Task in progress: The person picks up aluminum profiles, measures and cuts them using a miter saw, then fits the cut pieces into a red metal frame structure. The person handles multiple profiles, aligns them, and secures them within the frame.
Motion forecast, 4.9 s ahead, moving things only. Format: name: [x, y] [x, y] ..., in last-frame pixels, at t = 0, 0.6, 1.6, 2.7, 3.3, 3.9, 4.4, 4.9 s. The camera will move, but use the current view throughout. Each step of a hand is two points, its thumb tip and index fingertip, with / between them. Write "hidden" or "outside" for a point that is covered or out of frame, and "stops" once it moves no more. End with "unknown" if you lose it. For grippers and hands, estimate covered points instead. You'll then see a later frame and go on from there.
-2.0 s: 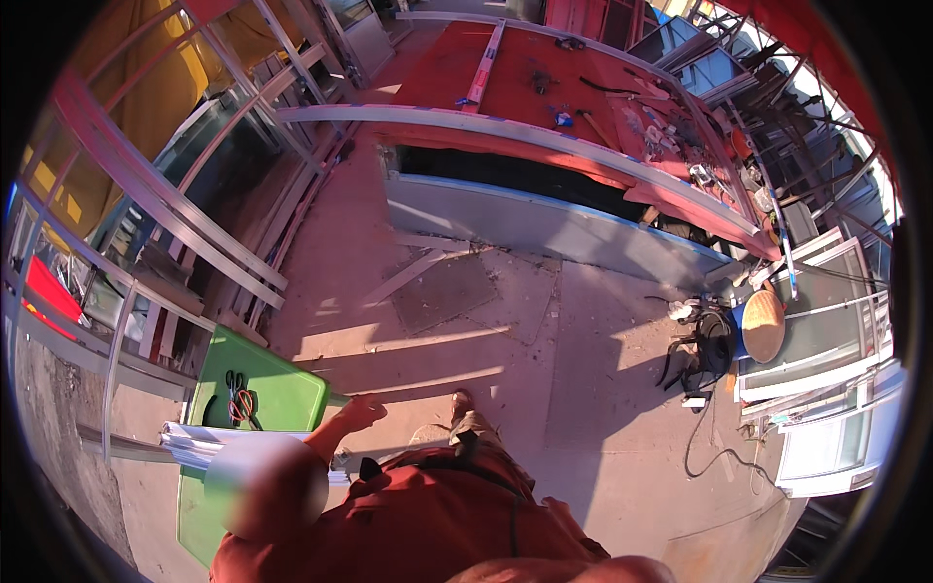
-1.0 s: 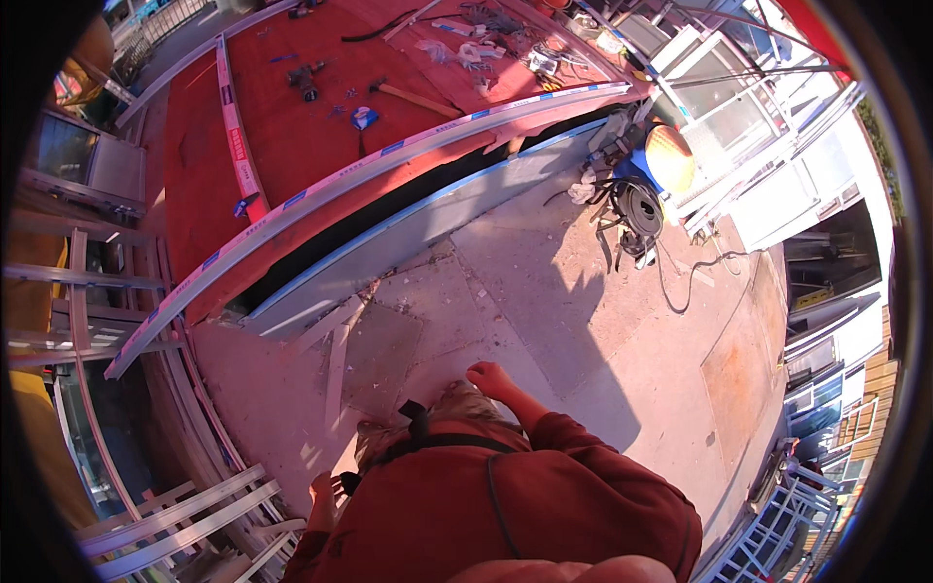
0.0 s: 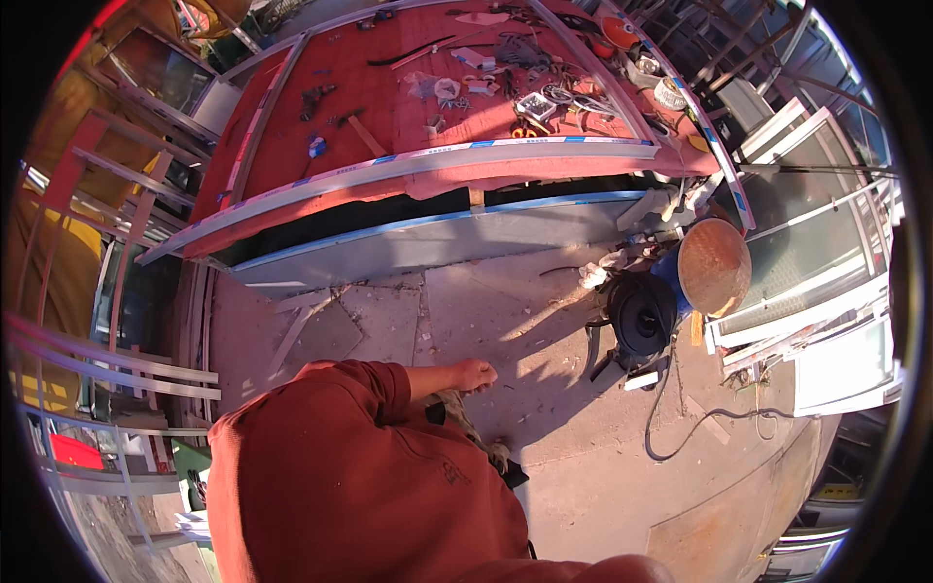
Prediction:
grooved aluminum profile: [215, 517] [215, 517] [215, 517] [215, 517] [216, 523] [213, 523] [145, 406] [115, 314]
wide aluminum channel profile: [206, 517] [206, 517] [206, 517] [213, 517] [179, 500] [129, 408] [112, 275] [126, 230]
left hand: [492, 376]/[490, 382] [387, 500]/[386, 499] [276, 531]/[283, 539] [267, 529]/[277, 544] [257, 514]/[250, 530] [260, 524]/[265, 537] [197, 468]/[197, 475] [124, 359]/[122, 364]
right hand: [515, 505]/[509, 507] [574, 399]/[570, 405] [271, 447]/[275, 441] [250, 504]/[248, 490] [226, 479]/[230, 476] [196, 413]/[205, 413] [163, 295]/[171, 291] [169, 230]/[175, 230]

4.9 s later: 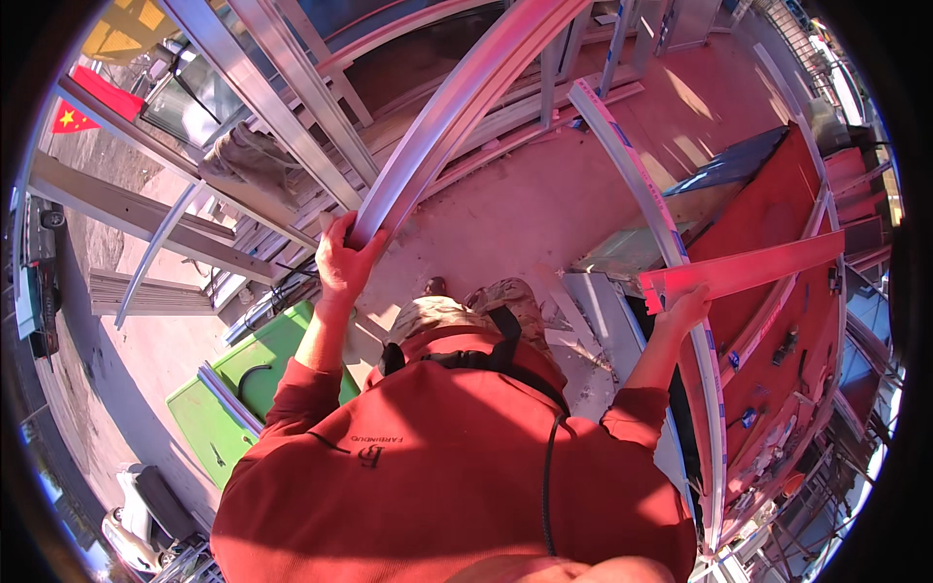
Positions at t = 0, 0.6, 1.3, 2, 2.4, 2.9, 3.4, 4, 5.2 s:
grooved aluminum profile: [452, 109] outside [713, 36] [794, 195] [805, 268] [805, 297] [809, 305] stops
wide aluminum channel profile: [751, 268] [747, 156] [753, 187] [768, 279] [779, 296] [826, 267] [835, 225] [838, 194] [822, 129]
left hand: [385, 235]/[358, 218] [532, 19]/[515, 7] [640, 16]/[636, 14] [760, 164]/[756, 163] [788, 246]/[786, 248] [791, 255]/[788, 256] [806, 206]/[798, 208] [810, 162]/[807, 157] [786, 78]/[783, 79]
right hand: [706, 284]/[700, 276] [713, 191]/[705, 193] [673, 192]/[666, 197] [702, 230]/[695, 231] [735, 216]/[730, 218] [792, 224]/[789, 225] [810, 212]/[807, 218] [829, 213]/[819, 218] [830, 166]/[832, 176]

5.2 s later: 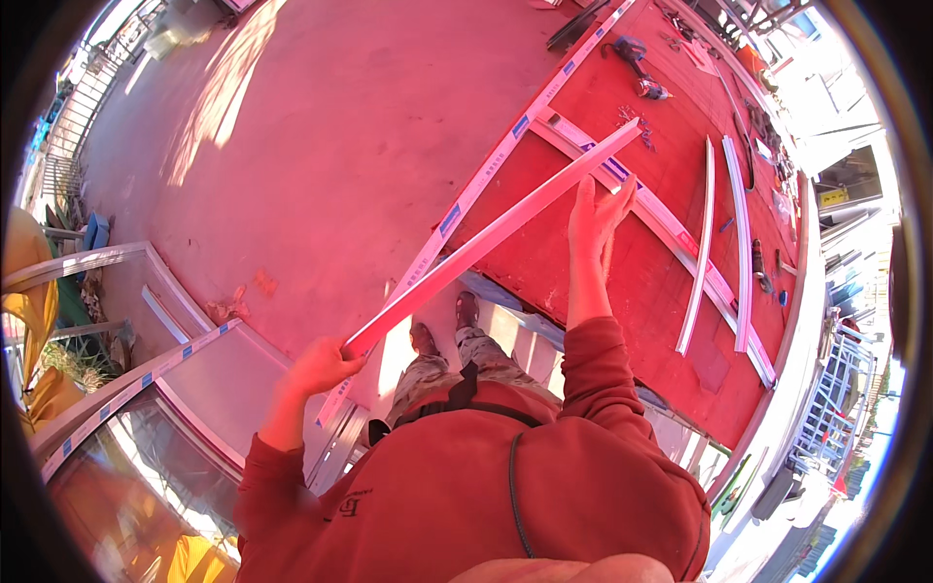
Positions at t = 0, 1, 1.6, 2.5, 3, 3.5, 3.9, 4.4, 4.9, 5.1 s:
wide aluminum channel profile: [499, 230] [585, 154] [459, 259] [453, 247] [459, 229] [477, 231] [571, 238] [623, 196] [655, 227] [662, 241]
wide aluminum channel profile: [706, 245] [706, 245] [706, 245] [706, 245] [706, 245] [706, 245] [706, 245] [708, 233] [702, 261] [699, 284]
left hand: [366, 361]/[358, 349] [478, 293]/[479, 250] [422, 237]/[415, 248] [424, 234]/[421, 256] [421, 232]/[418, 253] [425, 256]/[407, 243] [451, 334]/[444, 317] [608, 219]/[601, 213] [661, 212]/[649, 194] [665, 214]/[659, 195]
right hand: [583, 181]/[608, 176] [625, 140]/[579, 131] [503, 193]/[485, 201] [489, 179]/[478, 184] [481, 174]/[482, 182] [505, 188]/[498, 193] [608, 209]/[595, 211] [679, 304]/[694, 299] [689, 325]/[680, 325] [695, 324]/[685, 324]

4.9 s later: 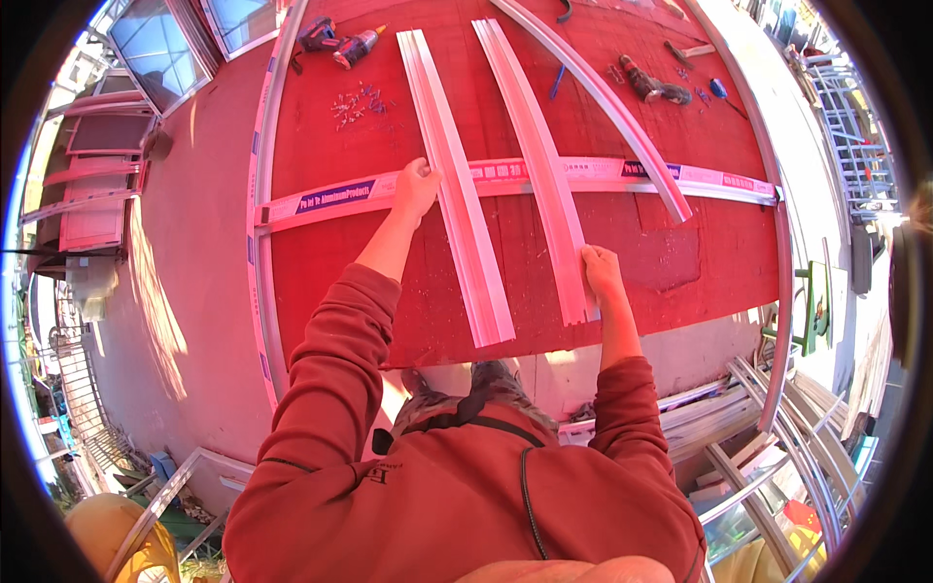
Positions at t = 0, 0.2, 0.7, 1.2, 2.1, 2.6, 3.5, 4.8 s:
wide aluminum channel profile: [455, 182] [461, 198] [446, 129] stops
wide aluminum channel profile: [542, 163] [555, 195] [367, 248] [333, 345] [303, 356] [300, 367] [295, 351] [300, 351]
aluminum window frame with printed tape: [525, 175] [525, 175] [525, 175] [525, 175] [525, 175] [525, 175] [381, 197] [356, 199]
left hand: [435, 171]/[418, 161] [426, 179]/[411, 163] [367, 323]/[381, 293] [342, 484]/[322, 456] [275, 371]/[292, 374] [274, 371]/[297, 371] [291, 374]/[301, 367] [286, 380]/[301, 372]
right hand: [583, 246]/[574, 255] [586, 243]/[575, 253] [386, 323]/[377, 326] [304, 257]/[299, 271] [280, 292]/[288, 287] [281, 281]/[280, 293] [270, 277]/[278, 285] [273, 262]/[277, 269]

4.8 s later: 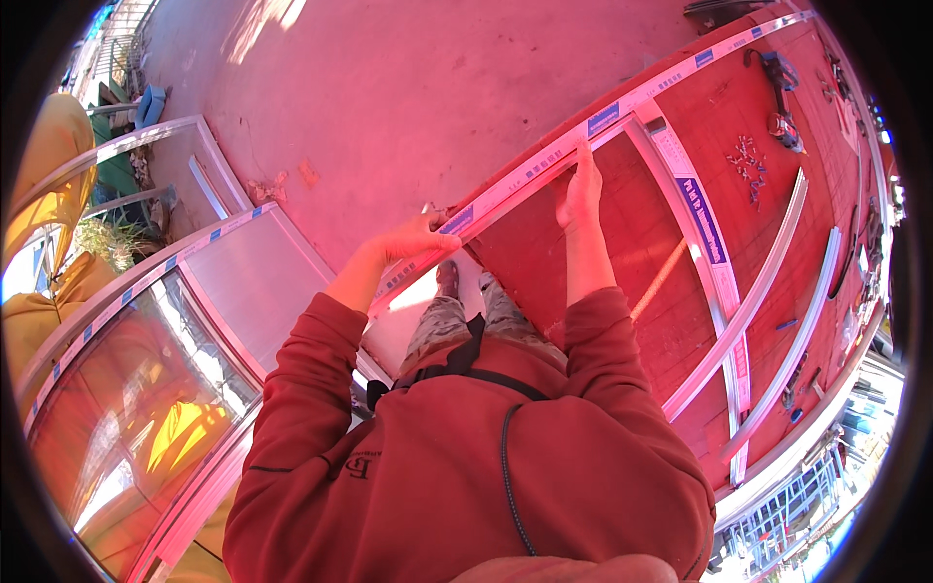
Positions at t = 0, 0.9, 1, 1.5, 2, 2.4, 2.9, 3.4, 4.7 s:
wide aluminum channel profile: [488, 222] [488, 227] [489, 226] [486, 215] [489, 213] [492, 213] [494, 220] [487, 218] [436, 258]
aluminum window frame with printed tape: [714, 262] [714, 259] [714, 260] [714, 274] [716, 273] [716, 276] [717, 275] [715, 268] [692, 210]
left hand: [459, 245]/[452, 226] [455, 245]/[455, 228] [456, 246]/[454, 227] [453, 251]/[449, 230] [460, 244]/[454, 228] [458, 243]/[450, 229] [459, 242]/[450, 227] [464, 243]/[455, 220] [355, 325]/[342, 314]
right hand: [587, 144]/[567, 140] [591, 151]/[570, 146] [588, 150]/[569, 146] [617, 128]/[569, 117] [613, 134]/[570, 119] [611, 131]/[587, 126] [616, 128]/[581, 125] [610, 130]/[572, 120] [633, 115]/[589, 119]

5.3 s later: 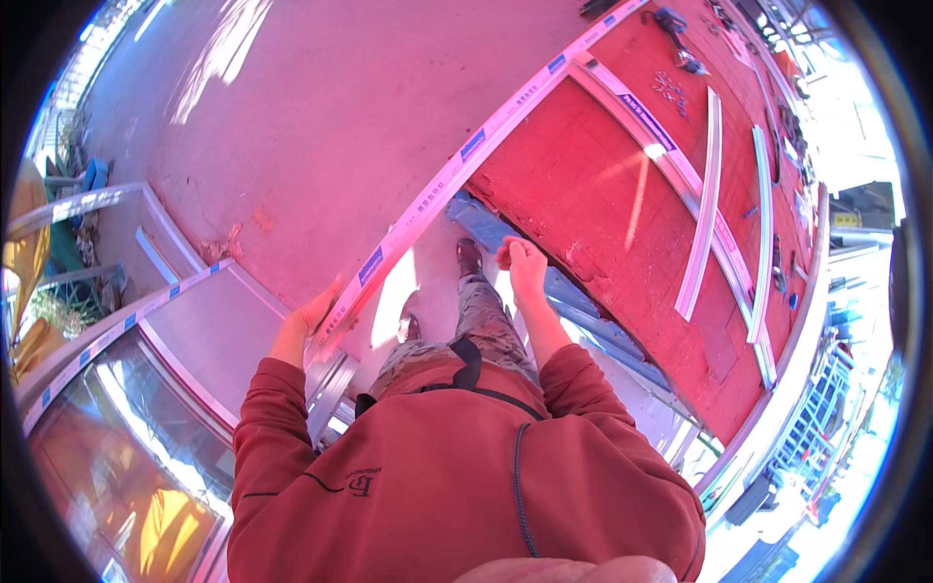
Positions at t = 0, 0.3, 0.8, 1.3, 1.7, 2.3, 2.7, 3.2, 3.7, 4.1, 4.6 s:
wide aluminum channel profile: [709, 204] [709, 204] [701, 207] [735, 261] [713, 492] outside outside [664, 580] [690, 558] [725, 490] [715, 455]
aluminum window frame with printed tape: [697, 197] [712, 222] [689, 227] [689, 227] [689, 227] [689, 227] [768, 411] [762, 437] [764, 434] [772, 399] [786, 405]
left hand: [346, 282]/[362, 304] [358, 279]/[367, 300] [342, 217]/[346, 217] [670, 301]/[672, 298] [692, 398]/[693, 395] [702, 442]/[699, 429] [702, 473]/[690, 463] [668, 498]/[659, 494] [653, 499]/[647, 500] [638, 519]/[632, 514] [724, 466]/[733, 456]
right hand: [516, 241]/[505, 238] [571, 306]/[571, 299] [660, 273]/[684, 280] [650, 389]/[674, 385] [656, 486]/[655, 496] [612, 566]/[604, 572] [623, 569]/[615, 575] [640, 572]/[635, 575] [652, 561]/[651, 560] [689, 518]/[685, 519] [699, 482]/[695, 487]

